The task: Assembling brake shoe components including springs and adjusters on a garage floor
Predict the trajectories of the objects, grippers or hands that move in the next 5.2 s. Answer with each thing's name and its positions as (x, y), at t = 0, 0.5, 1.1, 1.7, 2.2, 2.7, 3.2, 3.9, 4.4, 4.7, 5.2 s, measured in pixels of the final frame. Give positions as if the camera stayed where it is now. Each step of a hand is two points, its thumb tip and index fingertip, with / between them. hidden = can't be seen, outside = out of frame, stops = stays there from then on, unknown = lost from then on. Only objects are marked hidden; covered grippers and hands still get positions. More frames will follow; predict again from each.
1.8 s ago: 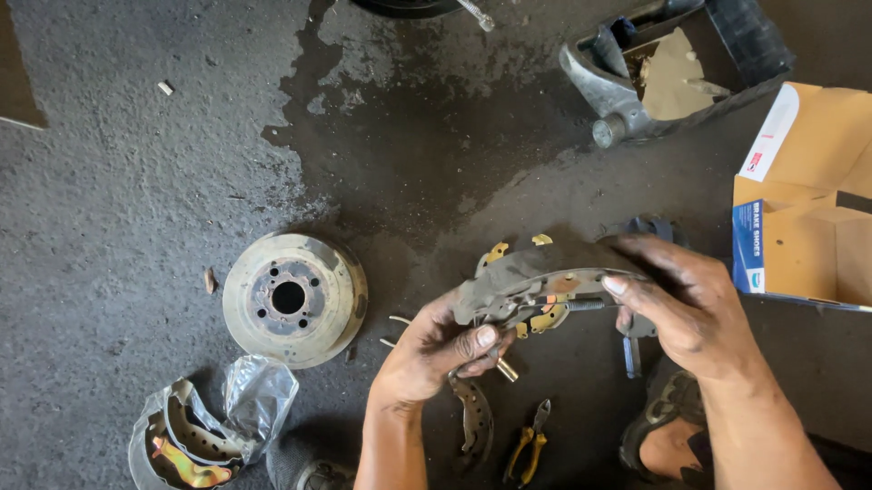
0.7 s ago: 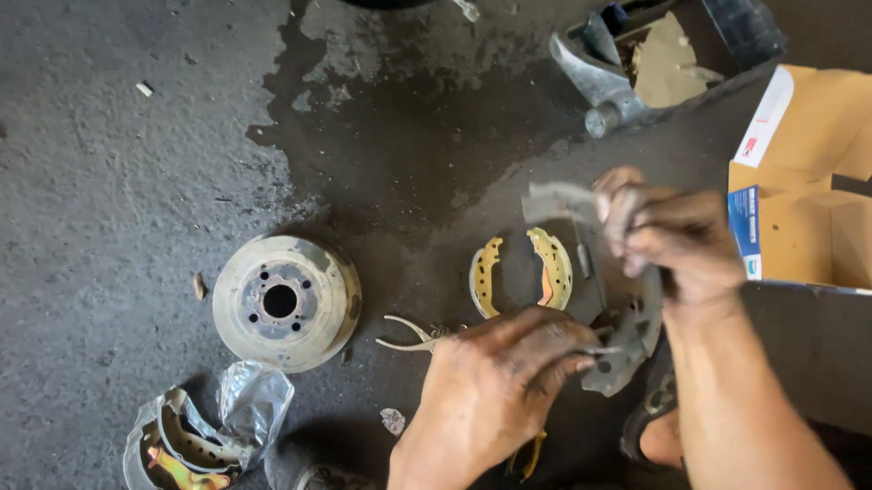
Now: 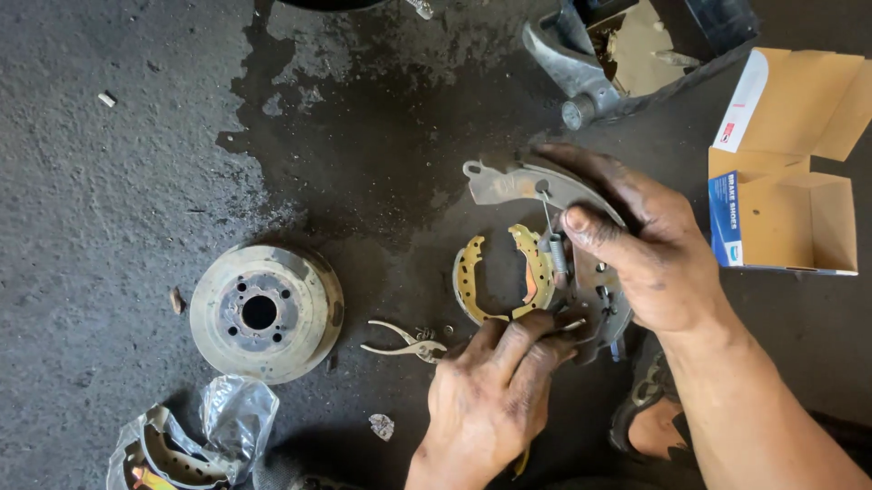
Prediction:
worn grey-brown brake shoe: (589, 225) (570, 235) (545, 252) (544, 256) (533, 256) (533, 254) (412, 291) (380, 232) (386, 230) (385, 253) (376, 235)
brake adjuster with coil spring: (559, 256) (544, 257) (528, 277) (530, 280) (521, 280) (519, 274) (486, 280) (433, 288) (454, 299) (457, 314) (452, 310)
blue-handled screwdriver: (616, 343) (616, 343) (616, 343) (616, 343) (616, 343) (616, 343) (607, 306) (580, 305) (530, 313) (500, 325) (479, 313)
left hand: (555, 353)/(566, 337) (554, 341)/(547, 328) (551, 356)/(546, 338) (546, 333)/(531, 326) (535, 345)/(534, 331) (547, 330)/(510, 310) (466, 329)/(461, 324) (424, 267)/(442, 269) (432, 261)/(433, 235) (408, 268)/(446, 273) (337, 247)/(361, 230)
right hand: (565, 222)/(550, 152) (551, 219)/(544, 217) (530, 246)/(524, 242) (532, 243)/(523, 243) (523, 252)/(520, 258) (516, 242)/(505, 238) (609, 315)/(621, 322) (610, 336)/(609, 292) (548, 342)/(551, 307) (516, 344)/(514, 321) (512, 318)/(493, 313)

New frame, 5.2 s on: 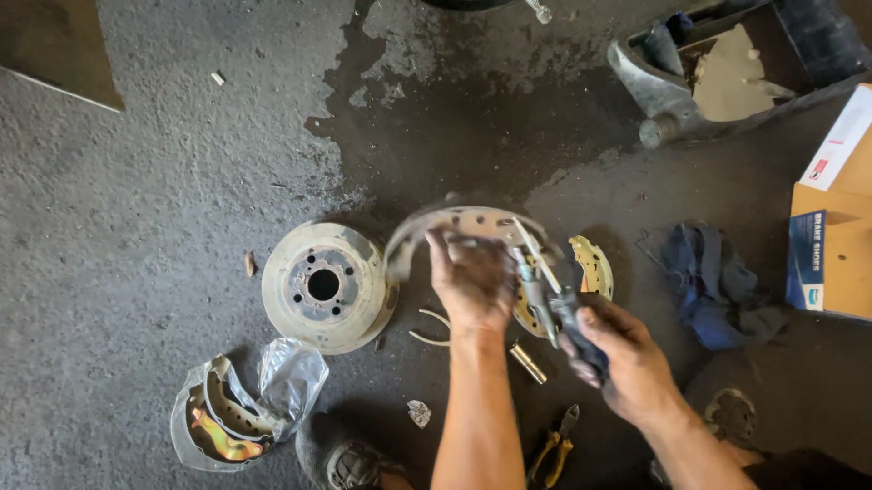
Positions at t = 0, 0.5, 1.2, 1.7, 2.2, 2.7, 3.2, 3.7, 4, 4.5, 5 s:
worn grey-brown brake shoe: (466, 220) (453, 239) (448, 255) (451, 270) (448, 272) (442, 281) (441, 281) (422, 279) (427, 297) (423, 295) (442, 305)
brake adjuster with coil spring: (535, 297) (525, 318) (512, 323) (505, 338) (499, 340) (501, 341) (497, 351) (497, 351) (497, 351) (500, 349) (526, 317)
blue-handled screwdriver: (564, 302) (565, 303) (555, 332) (567, 325) (555, 322) (545, 331) (536, 320) (626, 349) (640, 338) stops
left hand: (431, 227)/(453, 214) (430, 212)/(444, 224) (419, 236)/(427, 244) (431, 251)/(433, 256) (435, 251)/(439, 258) (420, 257)/(430, 260) (410, 264)/(422, 251) (396, 264)/(406, 265) (392, 281)/(400, 287) (391, 276)/(391, 296) (419, 286)/(416, 299)
right hand: (583, 318)/(562, 311) (582, 327)/(582, 311) (571, 367)/(572, 344) (589, 365)/(593, 350) (577, 366)/(581, 334) (569, 371)/(573, 341) (561, 364)/(563, 339) (631, 372)/(647, 375) (541, 390)/(536, 376) (509, 379)/(517, 366) (541, 341)/(541, 333)

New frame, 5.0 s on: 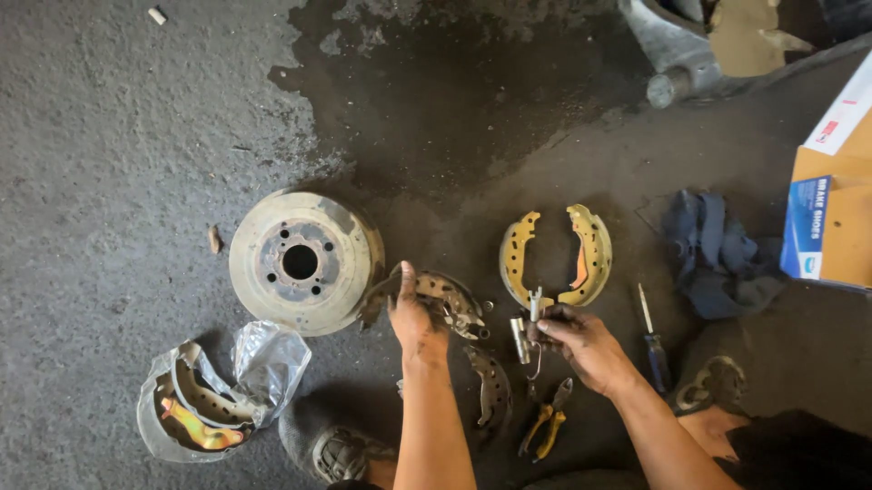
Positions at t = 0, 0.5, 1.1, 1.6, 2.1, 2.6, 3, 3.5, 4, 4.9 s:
worn grey-brown brake shoe: (429, 286) (452, 283) (453, 293) stops
brake adjuster with coil spring: (535, 328) (586, 305) (611, 271) (623, 252) (639, 260) (633, 285) (643, 299) (640, 299) (639, 280) (655, 223)
left hand: (403, 264)/(400, 275) (419, 271)/(432, 279) (527, 280)/(524, 279) (580, 268)/(573, 254) (560, 262)/(540, 249) (515, 298)/(490, 287) (544, 301)/(544, 268) (407, 299)/(407, 285) (484, 268)/(472, 267) (503, 264)/(490, 260)
right hand: (536, 322)/(536, 313) (562, 303)/(562, 288) (573, 275)/(575, 262) (572, 281)/(576, 263) (588, 283)/(598, 266) (609, 308)/(613, 295) (632, 324)/(630, 310) (608, 319)/(613, 303) (619, 289)/(629, 274) (604, 277)/(601, 267)

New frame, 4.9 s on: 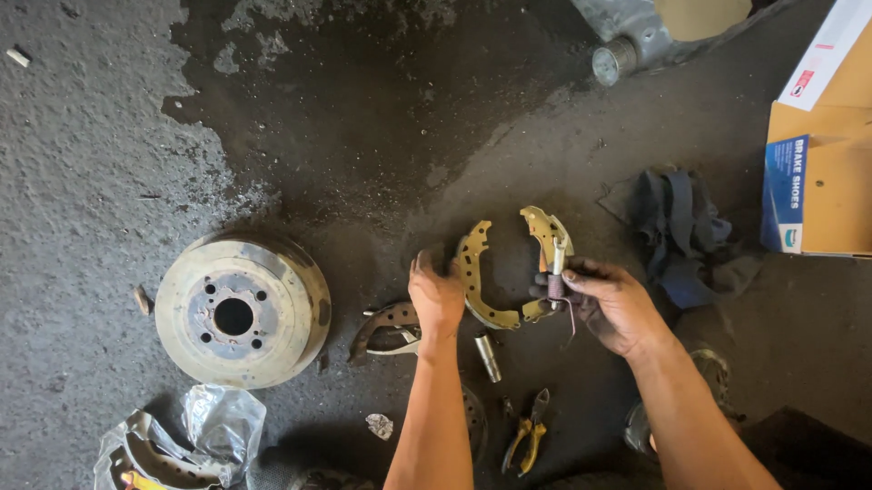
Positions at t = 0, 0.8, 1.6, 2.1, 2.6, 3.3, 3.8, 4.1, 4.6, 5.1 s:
brake adjuster with coil spring: (556, 284) (559, 284) (585, 290) (564, 321) (553, 342) (549, 340) (564, 307) (558, 308) (556, 316) (529, 304)
plain gold brake shoe: (466, 278) (464, 277) (462, 258) stops
left hand: (458, 262)/(443, 259) (466, 269)/(448, 265) (387, 260)/(385, 245) (409, 337)/(402, 329) (446, 363)/(435, 363) (523, 377)/(497, 365) (547, 339)/(535, 323) (549, 333)/(535, 318) (550, 339)/(534, 320) (551, 334)/(528, 310)
right hand: (560, 274)/(557, 261) (571, 267)/(551, 262) (594, 273)/(584, 269) (567, 302)/(557, 301) (550, 333)/(562, 318) (546, 329)/(549, 320) (574, 298)/(581, 288) (564, 299)/(574, 285) (561, 306)/(571, 290) (520, 292)/(544, 281)

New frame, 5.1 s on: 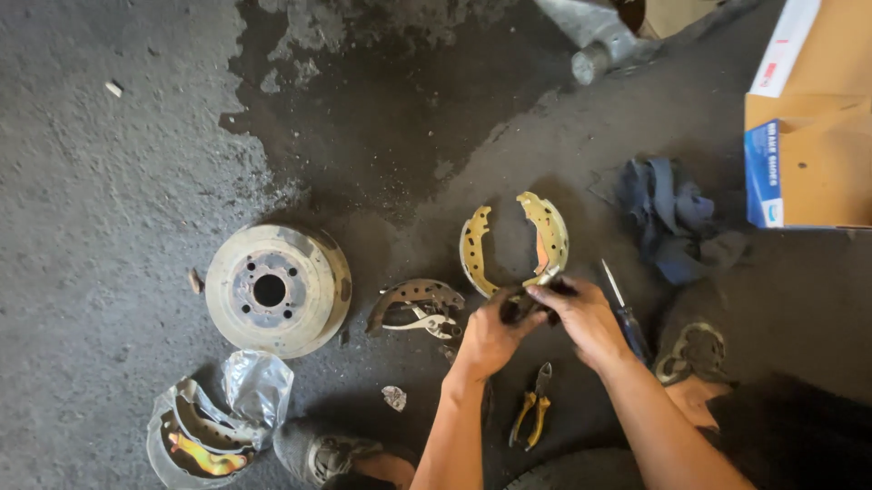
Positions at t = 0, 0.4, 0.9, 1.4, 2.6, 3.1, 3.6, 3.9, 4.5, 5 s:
brake adjuster with coil spring: (529, 295) (493, 259) (499, 252) (517, 275) (536, 245) (555, 238) (573, 232) (587, 235) (563, 242) (571, 236)
plain gold brake shoe: (470, 252) (470, 252) (470, 252) (470, 252) (471, 277) (475, 270) (483, 272) (465, 282) (386, 270) (407, 269)
left hand: (548, 319)/(528, 301) (509, 269)/(493, 262) (507, 265)/(500, 261) (512, 298)/(500, 273) (475, 277)/(465, 271) (468, 272)/(461, 266) (482, 266)/(476, 254) (453, 264)/(453, 262) (371, 240)/(375, 218) (398, 226)/(397, 224)
right hand: (520, 284)/(544, 278) (563, 244)/(571, 236) (554, 229)/(564, 218) (535, 285)/(517, 274) (541, 255)/(539, 240) (563, 254)/(559, 227) (584, 251)/(582, 221) (604, 260)/(591, 228) (580, 269)/(547, 245) (596, 257)/(574, 223)

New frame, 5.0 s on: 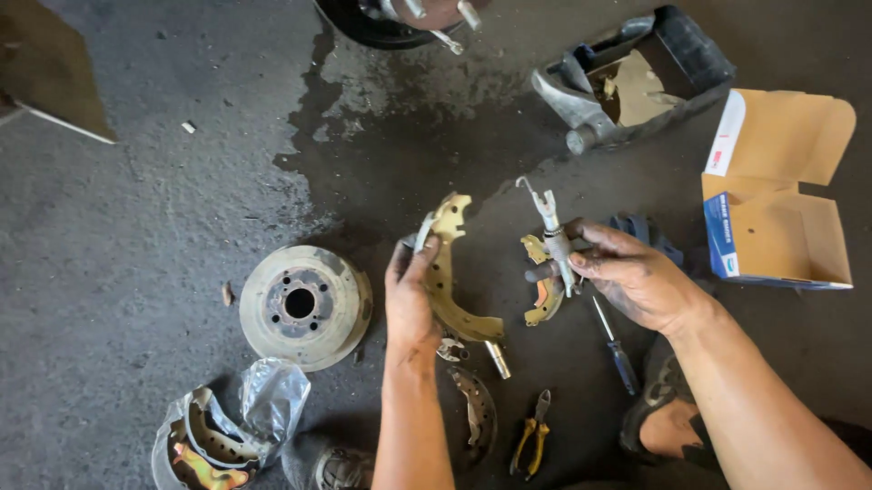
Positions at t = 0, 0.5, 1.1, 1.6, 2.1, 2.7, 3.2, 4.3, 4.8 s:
brake adjuster with coil spring: (557, 246) (548, 251) (525, 268) (517, 255) (532, 257) (526, 255) (521, 258) (514, 250) (513, 254)
plain gold brake shoe: (439, 275) (457, 302) (486, 315) (497, 317) (491, 316) (491, 306) (491, 301) (483, 288) (483, 288)
left hand: (434, 242)/(432, 243) (473, 242)/(456, 238) (500, 257)/(504, 248) (516, 280)/(503, 225) (511, 267)/(507, 238) (497, 260)/(490, 234) (502, 256)/(478, 215) (435, 305)/(406, 291) (418, 293)/(408, 301)
right hand: (576, 259)/(558, 238) (561, 262)/(541, 245) (537, 285)/(526, 275) (555, 292)/(551, 269) (563, 275)/(557, 250) (556, 268)/(544, 249) (547, 273)/(537, 252) (511, 261)/(513, 248) (513, 265)/(513, 254)

